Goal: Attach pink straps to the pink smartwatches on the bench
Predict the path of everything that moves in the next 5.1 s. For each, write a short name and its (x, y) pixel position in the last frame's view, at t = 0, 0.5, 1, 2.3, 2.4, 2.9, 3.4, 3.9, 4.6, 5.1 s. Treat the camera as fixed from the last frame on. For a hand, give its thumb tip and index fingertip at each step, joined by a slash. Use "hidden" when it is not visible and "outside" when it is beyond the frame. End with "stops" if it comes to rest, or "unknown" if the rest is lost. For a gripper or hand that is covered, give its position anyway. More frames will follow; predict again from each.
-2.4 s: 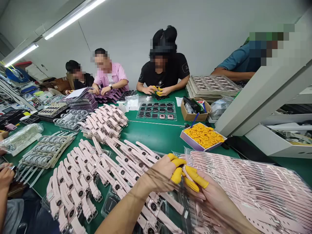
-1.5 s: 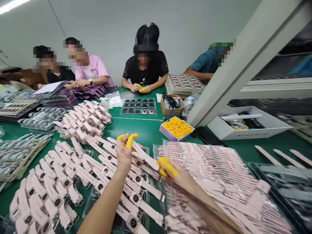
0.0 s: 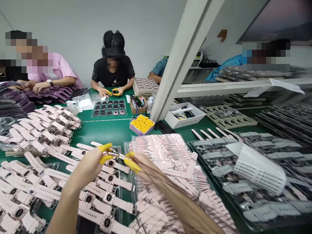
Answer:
pink smartwatch: (112, 154) (101, 186) (86, 230) (86, 230) (86, 230) hidden hidden hidden hidden hidden
pink smartwatch: (60, 227) (60, 227) hidden hidden outside (122, 150) (127, 153) (125, 156) (124, 156) (124, 154)
pink strap pair: (125, 158) (116, 192) outside outside outside hidden hidden hidden hidden hidden
pink strap pair: hidden hidden hidden (132, 167) (131, 166) (129, 161) (131, 157) (131, 160) (129, 160) (130, 158)
right hand: (125, 162)/(129, 166) (143, 173)/(143, 166) (159, 172)/(158, 172) (126, 174)/(131, 174) unknown

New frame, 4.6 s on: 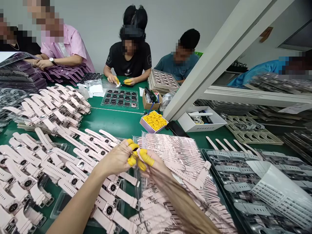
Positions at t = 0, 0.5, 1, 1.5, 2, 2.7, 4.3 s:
pink smartwatch: (135, 150) (134, 147) (108, 130) (96, 127) (137, 151) (137, 152) (63, 210)
pink strap pair: (140, 155) (142, 153) (124, 144) (120, 144) (143, 158) (143, 156) (75, 214)
left hand: (136, 154)/(142, 150) (136, 153)/(142, 147) (114, 128)/(109, 129) (108, 125)/(101, 127) (134, 152)/(147, 145) (137, 156)/(145, 147) (51, 203)/(56, 209)
right hand: (139, 150)/(140, 160) (141, 149)/(138, 155) (136, 155)/(137, 162) (134, 156)/(137, 158) (137, 154)/(137, 159) (139, 151)/(142, 156) (89, 226)/(82, 233)

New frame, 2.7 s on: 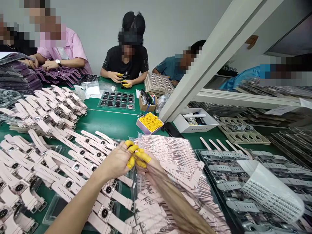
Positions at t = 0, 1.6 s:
pink smartwatch: (133, 153) (56, 215)
pink strap pair: (138, 157) (68, 218)
left hand: (132, 157)/(140, 148) (43, 207)/(48, 214)
right hand: (135, 152)/(138, 157) (83, 231)/outside

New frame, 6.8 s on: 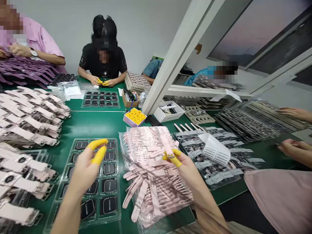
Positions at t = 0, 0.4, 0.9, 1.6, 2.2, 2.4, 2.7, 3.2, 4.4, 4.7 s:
pink smartwatch: (110, 145) (111, 144) (117, 134) (124, 137) (122, 141) (123, 137) (114, 133) (124, 138) (122, 140) (110, 141)
pink strap pair: (169, 151) (165, 139) (127, 134) (128, 133) (127, 136) (127, 134) (126, 138) (126, 137) (123, 139) (114, 142)
right hand: (167, 152)/(164, 155) (162, 151)/(159, 141) (125, 136)/(123, 138) (128, 137)/(127, 142) (127, 138)/(126, 145) (128, 136)/(126, 143) (124, 141)/(121, 149) (124, 140)/(125, 145) unknown

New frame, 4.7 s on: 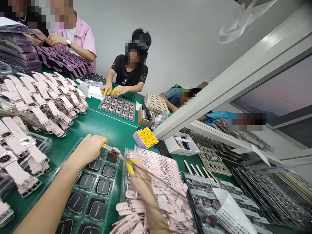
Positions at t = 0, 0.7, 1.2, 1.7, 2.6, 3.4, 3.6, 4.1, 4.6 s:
pink smartwatch: (108, 171) (101, 163) (97, 157) (131, 157) (134, 159) (132, 158) (126, 147) (135, 161) (138, 161)
pink strap pair: (122, 158) (104, 141) stops
pink strap pair: hidden (132, 193) (145, 165) (140, 165) (137, 166) (140, 170) (135, 168) (136, 167) (139, 168)
left hand: (97, 145)/(105, 146) (98, 153)/(101, 154) (99, 153)/(102, 151) (128, 163)/(130, 159) (129, 163)/(140, 158) (136, 163)/(136, 158) (131, 147)/(126, 145) (130, 164)/(142, 160) (130, 161)/(141, 156)
right hand: (127, 163)/(125, 165) (132, 197)/(130, 191) (148, 165)/(144, 164) (136, 169)/(136, 164) (138, 162)/(137, 173) (139, 162)/(136, 172) (135, 165)/(130, 173) (135, 165)/(131, 170) (140, 160)/(136, 166)

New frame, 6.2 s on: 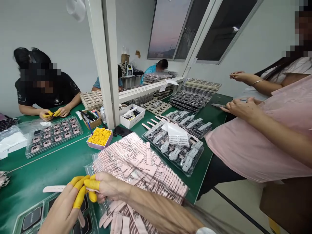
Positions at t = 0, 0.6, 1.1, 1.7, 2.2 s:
pink smartwatch: (88, 187) (61, 201) (54, 208) (54, 204) (54, 204)
pink smartwatch: hidden hidden hidden (27, 223) (9, 215)
pink strap pair: (95, 190) (79, 201) (73, 203) stops
left hand: (76, 195)/(87, 182) (44, 211)/(51, 204) (39, 213)/(45, 205) (15, 233)/(26, 219) (23, 206)/(21, 204)
right hand: (80, 186)/(88, 190) (83, 207)/(93, 202) (126, 173)/(121, 164) (123, 197)/(120, 201) (106, 198)/(111, 191)

